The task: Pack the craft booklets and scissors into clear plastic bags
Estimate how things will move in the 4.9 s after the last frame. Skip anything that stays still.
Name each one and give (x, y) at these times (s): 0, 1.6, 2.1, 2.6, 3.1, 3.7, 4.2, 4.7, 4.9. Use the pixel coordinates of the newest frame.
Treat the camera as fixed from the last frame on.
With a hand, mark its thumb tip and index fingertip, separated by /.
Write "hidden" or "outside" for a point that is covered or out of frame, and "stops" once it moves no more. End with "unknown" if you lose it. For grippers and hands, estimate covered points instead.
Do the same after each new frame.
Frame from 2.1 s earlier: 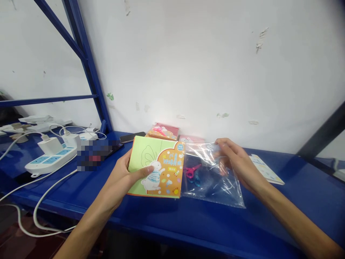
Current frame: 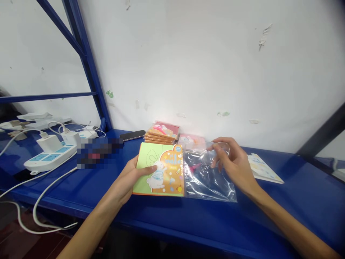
green craft booklet with orange rabbit cover: (159, 169) (172, 187) (187, 198) (201, 167) (197, 157) (168, 174) stops
clear plastic bag: (208, 173) (213, 161) (209, 180) (224, 185) (192, 181) (169, 171) stops
pink scissors: (194, 168) (194, 168) (194, 168) (194, 168) (194, 168) (194, 168) (196, 168) (198, 168) (206, 156)
left hand: (162, 167)/(157, 157) (153, 187)/(151, 176) (164, 201)/(193, 200) (167, 179)/(143, 145) (177, 175)/(180, 163) (155, 157)/(157, 150) (157, 155)/(159, 150) stops
right hand: (214, 145)/(213, 143) (211, 157)/(210, 146) (205, 178)/(195, 168) (206, 169)/(198, 163) (207, 170)/(196, 157) (197, 170)/(194, 161) (193, 174)/(190, 172) (195, 170)/(190, 166) (203, 158)/(202, 158)

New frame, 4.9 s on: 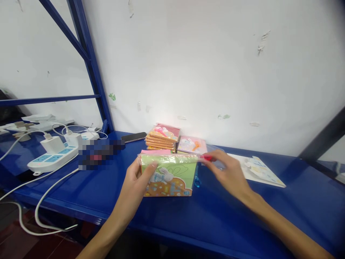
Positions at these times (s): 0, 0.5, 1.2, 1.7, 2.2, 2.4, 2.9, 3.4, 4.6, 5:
green craft booklet with orange rabbit cover: (168, 177) (168, 176) (167, 177) (168, 176) (169, 176) (170, 176) (176, 176) (175, 174) (177, 188) (179, 189)
clear plastic bag: (169, 174) (168, 174) (167, 175) (168, 174) (169, 173) (171, 174) (178, 175) (179, 174) (180, 188) (182, 188)
pink scissors: (206, 158) (186, 146) (173, 161) hidden hidden hidden (178, 194) (166, 185) (165, 202) (169, 203)
left hand: (160, 160)/(160, 154) (158, 160)/(159, 154) (159, 162)/(160, 153) (160, 165)/(158, 152) (163, 178)/(160, 154) (164, 181)/(160, 155) (151, 162)/(161, 158) (159, 164)/(165, 162) (162, 168)/(169, 169) (163, 169)/(170, 169)
right hand: (203, 160)/(202, 160) (182, 152)/(186, 147) (171, 154)/(170, 157) (179, 153)/(173, 153) (182, 155)/(177, 148) (184, 150)/(179, 148) (195, 159)/(195, 155) (200, 167)/(199, 168) (203, 203)/(182, 177) (206, 197)/(184, 174)

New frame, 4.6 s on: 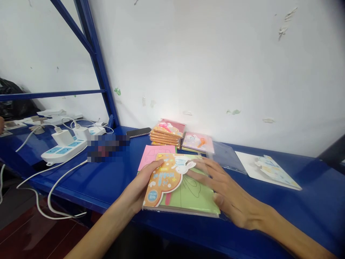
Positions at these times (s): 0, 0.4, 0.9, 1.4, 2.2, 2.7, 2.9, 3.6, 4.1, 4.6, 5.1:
green craft booklet with orange rabbit cover: (181, 184) (183, 185) (176, 179) (179, 183) (182, 184) (183, 175) (182, 168) (183, 177) (184, 178) (186, 177) (187, 178)
clear plastic bag: (184, 184) (186, 185) (180, 179) (182, 183) (185, 184) (185, 174) (183, 167) (184, 175) (184, 177) (186, 176) (187, 178)
pink scissors: (169, 197) (173, 199) (193, 175) (195, 181) (196, 179) (191, 159) (191, 152) (189, 181) (189, 189) stops
left hand: (167, 163)/(173, 164) (167, 164)/(174, 164) (162, 161)/(171, 162) (167, 162)/(172, 165) (174, 167)/(174, 163) (168, 163)/(171, 163) (170, 162)/(169, 157) (179, 167)/(177, 160) (170, 166)/(167, 159) (167, 167)/(165, 169) (166, 169)/(163, 176)
right hand: (209, 201)/(186, 173) (212, 196)/(188, 171) (205, 170)/(206, 172) (202, 168)/(204, 164) (205, 165)/(203, 161) (222, 153)/(201, 162) (206, 183)/(190, 171) (209, 165)/(202, 157) (212, 169)/(213, 162) (216, 168)/(214, 174) (214, 169)/(238, 183)

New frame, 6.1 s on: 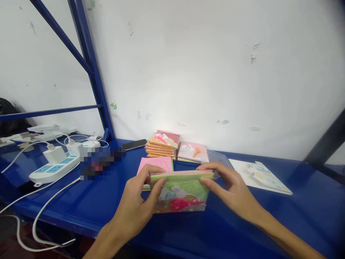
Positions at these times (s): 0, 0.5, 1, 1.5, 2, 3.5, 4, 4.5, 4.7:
green craft booklet with orange rabbit cover: (181, 191) (181, 188) (177, 190) (209, 137) (190, 151) stops
clear plastic bag: (181, 190) (181, 187) (177, 189) (209, 137) (190, 151) stops
pink scissors: (183, 204) (185, 201) (185, 200) (210, 139) (192, 153) stops
pink-topped stack of craft sheets: (156, 165) (156, 165) (156, 165) (156, 165) (157, 173) (160, 173) (160, 171) (173, 163) (165, 174)
stack of clear plastic bags: (218, 158) (220, 160) (242, 181) stops
left hand: (163, 179)/(164, 177) (165, 178)/(163, 171) (165, 174)/(160, 165) (144, 159)/(144, 158) (149, 171)/(147, 163) (141, 167)/(139, 157) (152, 177)/(150, 161) (162, 179)/(158, 158) (156, 177)/(155, 159)
right hand: (202, 178)/(197, 173) (212, 173)/(198, 168) (205, 178)/(191, 175) (217, 140)/(215, 148) (192, 157)/(197, 167) (170, 193)/(181, 189) (172, 188)/(183, 187) (184, 166)/(183, 157) (176, 176)/(177, 161)

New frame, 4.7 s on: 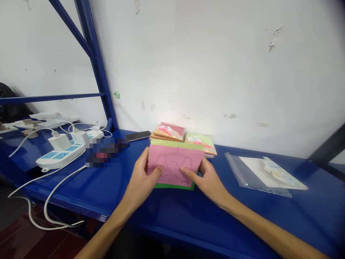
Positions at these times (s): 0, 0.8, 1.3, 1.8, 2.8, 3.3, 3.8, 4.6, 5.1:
pink-topped stack of craft sheets: (175, 165) (178, 172) (181, 172) (187, 165) (179, 168) (179, 169) (172, 163) (175, 167) (176, 169)
left hand: (164, 167)/(163, 150) (178, 168)/(173, 158) (182, 171)/(176, 158) (180, 174)/(180, 161) (176, 165)/(172, 159) (178, 169)/(175, 157) (173, 163)/(169, 150) (170, 167)/(167, 150) (177, 168)/(173, 158)
right hand: (184, 167)/(184, 153) (182, 169)/(181, 162) (183, 168)/(182, 158) (193, 157)/(185, 153) (180, 175)/(176, 159) (182, 170)/(180, 156) (181, 171)/(182, 155) (192, 162)/(186, 156) (187, 167)/(186, 152)

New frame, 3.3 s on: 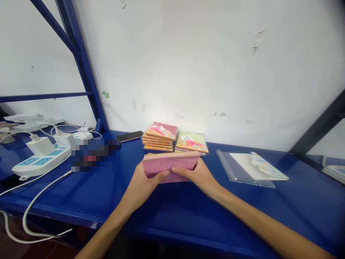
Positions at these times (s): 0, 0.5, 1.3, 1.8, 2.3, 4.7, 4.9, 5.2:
pink-topped stack of craft sheets: (170, 168) (163, 163) (167, 166) (167, 169) stops
white and blue rabbit cover card: (258, 165) (258, 165) (258, 165) (258, 165) (258, 165) (308, 130) (263, 135) (218, 159)
left hand: (170, 168)/(167, 157) (164, 163)/(160, 149) (162, 167)/(159, 150) (169, 168)/(164, 158) (170, 166)/(163, 159) (172, 168)/(166, 161) (172, 170)/(167, 162) (172, 171)/(168, 161)
right hand: (173, 170)/(171, 155) (173, 170)/(173, 154) (183, 161)/(177, 155) (178, 166)/(177, 151) (175, 165)/(174, 157) (334, 122)/(320, 115) (285, 126)/(271, 129) (237, 146)/(229, 156)

